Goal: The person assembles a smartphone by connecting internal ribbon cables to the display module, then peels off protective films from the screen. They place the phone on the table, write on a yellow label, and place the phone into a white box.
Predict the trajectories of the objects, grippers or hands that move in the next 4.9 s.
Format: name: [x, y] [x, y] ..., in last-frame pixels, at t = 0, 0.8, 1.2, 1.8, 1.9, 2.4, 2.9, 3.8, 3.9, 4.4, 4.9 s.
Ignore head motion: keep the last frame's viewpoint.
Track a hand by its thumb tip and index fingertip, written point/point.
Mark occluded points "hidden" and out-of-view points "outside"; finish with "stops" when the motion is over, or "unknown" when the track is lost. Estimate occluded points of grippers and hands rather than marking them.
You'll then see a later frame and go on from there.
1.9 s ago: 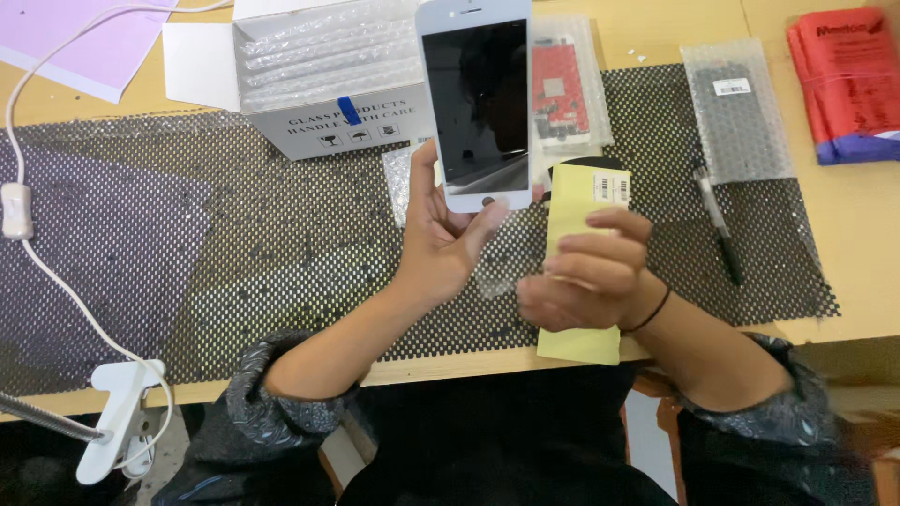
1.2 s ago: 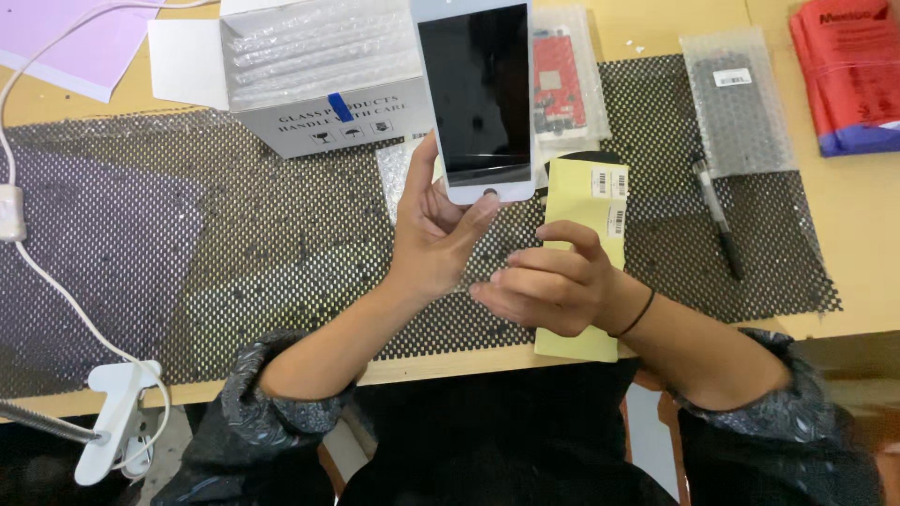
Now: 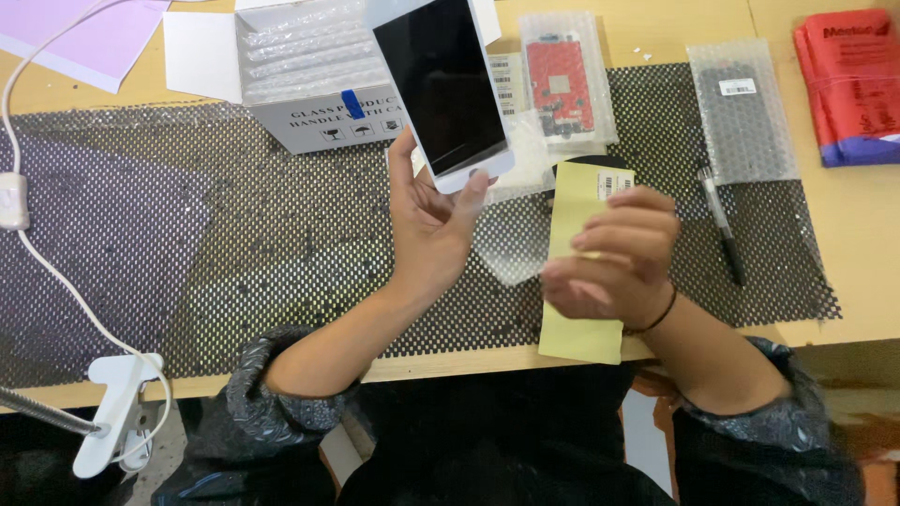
white phone display module: [440, 84] [522, 124] [536, 151] [542, 195] [547, 190] [542, 184] [537, 166] [518, 126] [518, 124] [551, 150] [483, 257]
clear protective film: [506, 232] [564, 152] [568, 139] [554, 168] [560, 168] [552, 172] [542, 163] [518, 126] [518, 124] [551, 150] [483, 253]
left hand: [481, 182]/[423, 123] [509, 200]/[493, 163] [494, 180]/[511, 165] [487, 165]/[440, 205] [488, 165]/[446, 208] [474, 153]/[457, 196] [469, 143]/[473, 188] [443, 137]/[477, 153] [447, 139]/[476, 144] [511, 209]/[510, 154] [490, 185]/[489, 186]
right hand: [530, 272]/[548, 266] [642, 119]/[644, 129] [644, 119]/[648, 130] [642, 132]/[642, 147] [650, 133]/[644, 143] [633, 146]/[631, 153] [629, 142]/[628, 154] [618, 125]/[601, 103] [616, 125]/[596, 95] [612, 129]/[607, 82] [517, 224]/[501, 190]

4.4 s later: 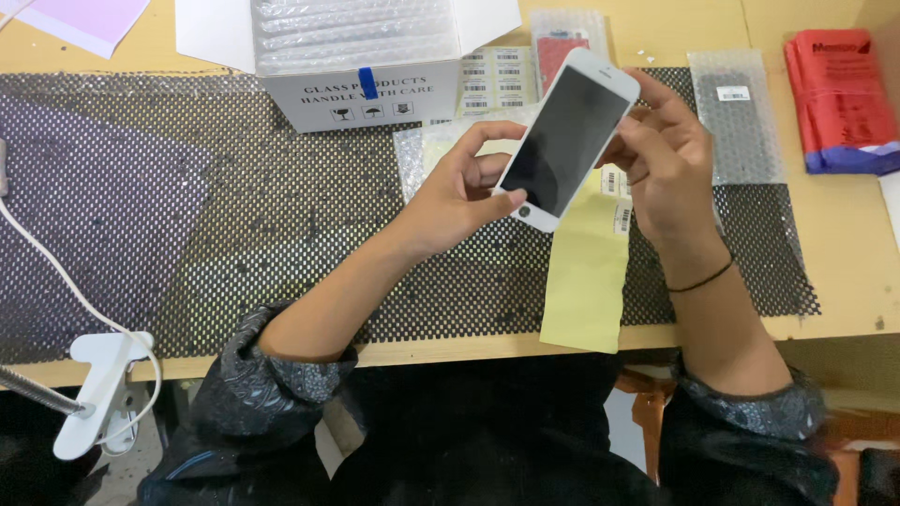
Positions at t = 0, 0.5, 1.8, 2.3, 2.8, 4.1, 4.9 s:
white phone display module: [565, 139] [491, 244] [483, 250] [482, 251] [481, 252] [481, 252] [481, 244]
clear protective film: [565, 139] [491, 240] [483, 245] [482, 247] [481, 248] [481, 252] hidden
yellow label backing sheet: [586, 257] [586, 257] [598, 228] [596, 240] stops
black squeegee with felt edge: [604, 154] [604, 154] [627, 153] [709, 92] [493, 305] [517, 157] [547, 171]
white barcode sticker: [629, 184] [629, 184] [660, 184] stops
left hand: [525, 195]/[526, 141] [502, 171]/[500, 173] [481, 185]/[476, 187] [489, 187]/[480, 181] [483, 185]/[487, 175] [484, 146]/[468, 149] [500, 173]/[460, 190]
right hand: [625, 122]/[622, 76] [525, 213]/[510, 179] [642, 162]/[665, 150] [733, 81]/[730, 79] [507, 325]/[492, 316] [542, 157]/[509, 134] [512, 202]/[497, 181]

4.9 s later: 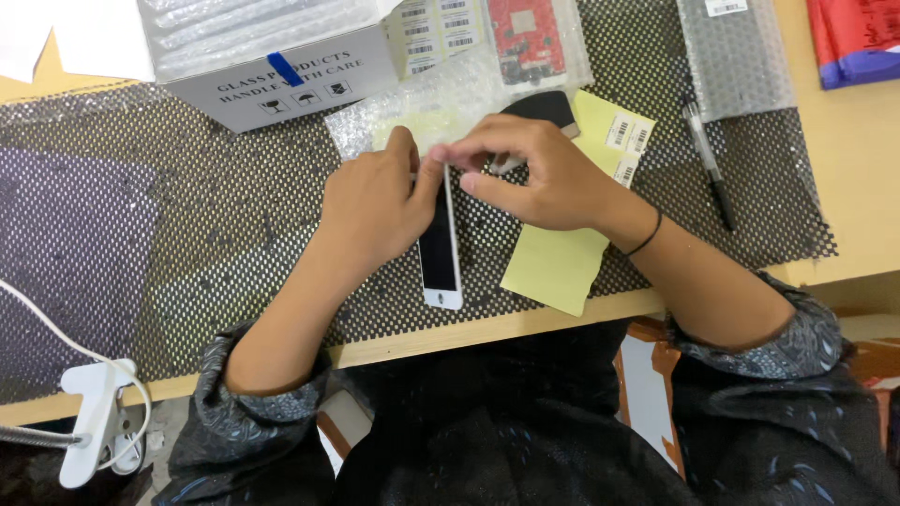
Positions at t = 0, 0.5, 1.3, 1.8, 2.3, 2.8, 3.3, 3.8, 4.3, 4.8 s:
white phone display module: [439, 233] [421, 214] [458, 216] stops
black and clear pen: [709, 163] [709, 163] [777, 152] [754, 141] [753, 125] [748, 128] [750, 127] [752, 126] [752, 133] [709, 109]
left hand: [445, 154]/[410, 175] [409, 125]/[414, 152] [456, 144]/[447, 163] [463, 146]/[452, 160] [467, 153]/[456, 161] stops
right hand: [461, 186]/[443, 163] [490, 146]/[467, 120] [716, 170]/[739, 167] [638, 149]/[666, 151] [644, 135]/[664, 151] [642, 134]/[663, 152] [644, 130]/[664, 149] [646, 129]/[664, 148] [647, 128]/[668, 150] [692, 102]/[704, 79]

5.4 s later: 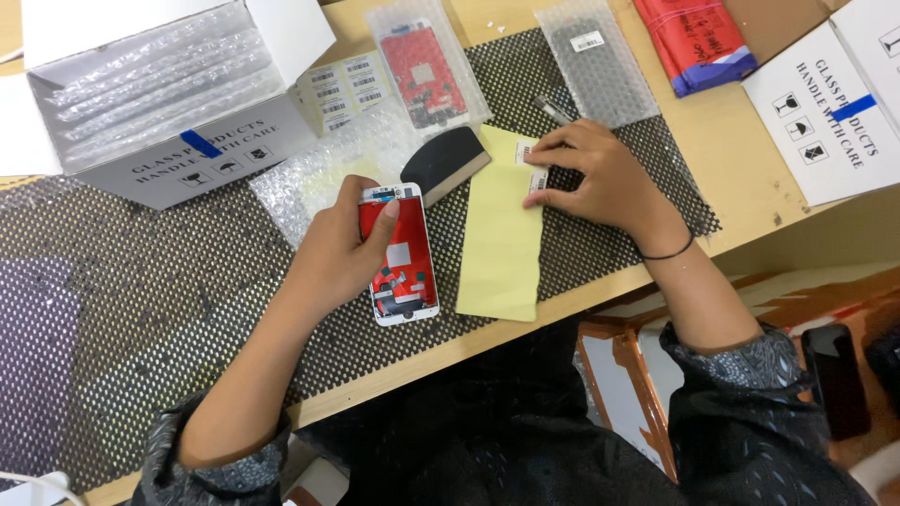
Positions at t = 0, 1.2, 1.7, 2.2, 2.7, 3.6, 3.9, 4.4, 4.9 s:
white phone display module: [398, 254] [397, 255] [390, 259] [374, 177] [397, 183] [386, 179] [370, 163] [376, 164] [387, 166]
yellow label backing sheet: [503, 225] [560, 247] [548, 254] stops
white barcode sticker: hidden [543, 164] [507, 150] [464, 132] [410, 110] [404, 180] [385, 214] [383, 172] [382, 176]
left hand: [398, 211]/[386, 203] [390, 202]/[389, 204] [384, 258]/[368, 180] [377, 207]/[348, 141] [404, 220]/[373, 162] [391, 214]/[342, 151] [375, 206]/[372, 181] [378, 202]/[387, 214] [378, 210]/[389, 226]
right hand: [522, 200]/[528, 161] [572, 188]/[583, 187] [489, 199]/[466, 108] [417, 140]/[421, 40] [401, 146]/[419, 139] [391, 190]/[421, 203] [383, 228]/[398, 233] [389, 171]/[403, 159] [383, 174]/[399, 165]

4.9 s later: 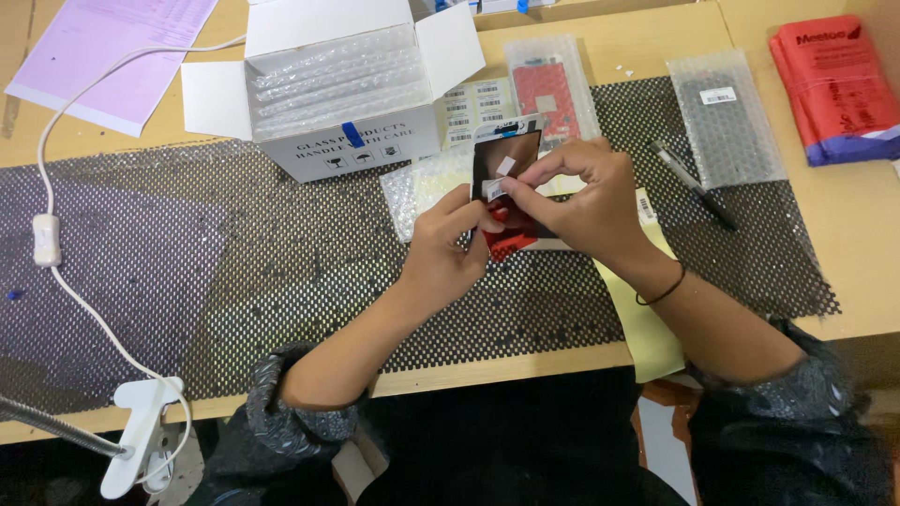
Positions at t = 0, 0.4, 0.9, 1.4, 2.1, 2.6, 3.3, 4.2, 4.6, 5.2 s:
white phone display module: [506, 180] [512, 184] [528, 201] [515, 198] [500, 217] [506, 242] [502, 234] [584, 77] [543, 111] [460, 179]
white barcode sticker: [496, 188] [504, 189] [525, 204] [515, 205] [503, 220] [509, 244] [504, 236] [589, 77] [542, 112] hidden
bubble wrap pouch: [443, 188] [443, 188] [443, 188] [443, 188] [443, 188] [443, 188] [443, 188] [459, 177] [451, 166] [459, 164]
left hand: [488, 217]/[495, 233] [496, 220]/[501, 238] [510, 237]/[513, 251] [508, 217]/[512, 180] [490, 194]/[488, 169] [487, 192]/[489, 184] [458, 178]/[484, 167] [493, 208]/[454, 141] [499, 211]/[443, 122] [498, 210]/[439, 124]
right hand: [501, 186]/[519, 180] [518, 180]/[524, 158] [522, 228]/[536, 154] [537, 187]/[518, 156] [518, 210]/[491, 165] [507, 231]/[496, 204] [521, 193]/[512, 178] [645, 69]/[664, 52] [598, 94]/[613, 69] [513, 169]/[516, 136]

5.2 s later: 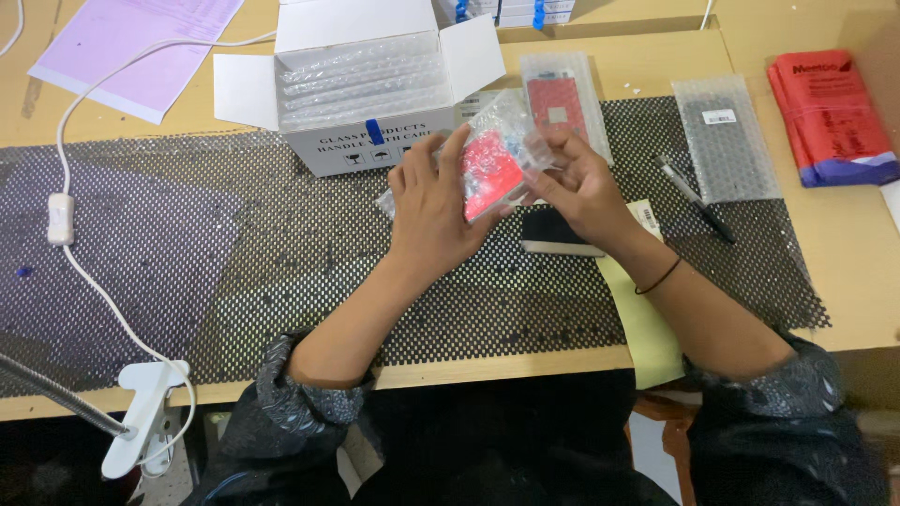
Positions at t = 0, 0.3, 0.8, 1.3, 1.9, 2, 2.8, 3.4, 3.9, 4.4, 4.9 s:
white phone display module: [478, 180] [484, 180] [390, 108] [374, 87] hidden hidden hidden hidden hidden hidden hidden
bubble wrap pouch: [478, 166] [480, 165] [363, 97] [366, 86] [347, 95] [344, 82] hidden hidden hidden hidden hidden
white cardboard glass products box: [366, 104] [366, 104] [366, 104] [366, 104] [367, 106] [366, 97] [465, 140] [469, 146] stops
left hand: [512, 211]/[464, 126] [518, 215]/[472, 127] [347, 103]/[336, 83] [337, 88]/[363, 67] [402, 156]/[380, 98] [385, 164]/[359, 83] [459, 202]/[452, 157] [469, 189]/[459, 151] [454, 179]/[415, 128] [388, 121]/[407, 122] [455, 151]/[451, 119]
right hand: [529, 174]/[533, 143] [530, 169]/[533, 150] [561, 144]/[560, 117] [548, 158]/[539, 153] [495, 209]/[485, 196] [483, 204]/[470, 181] [483, 189]/[485, 129] [490, 194]/[501, 156] [489, 191]/[510, 118] [489, 191]/[511, 114] [492, 191]/[501, 119]

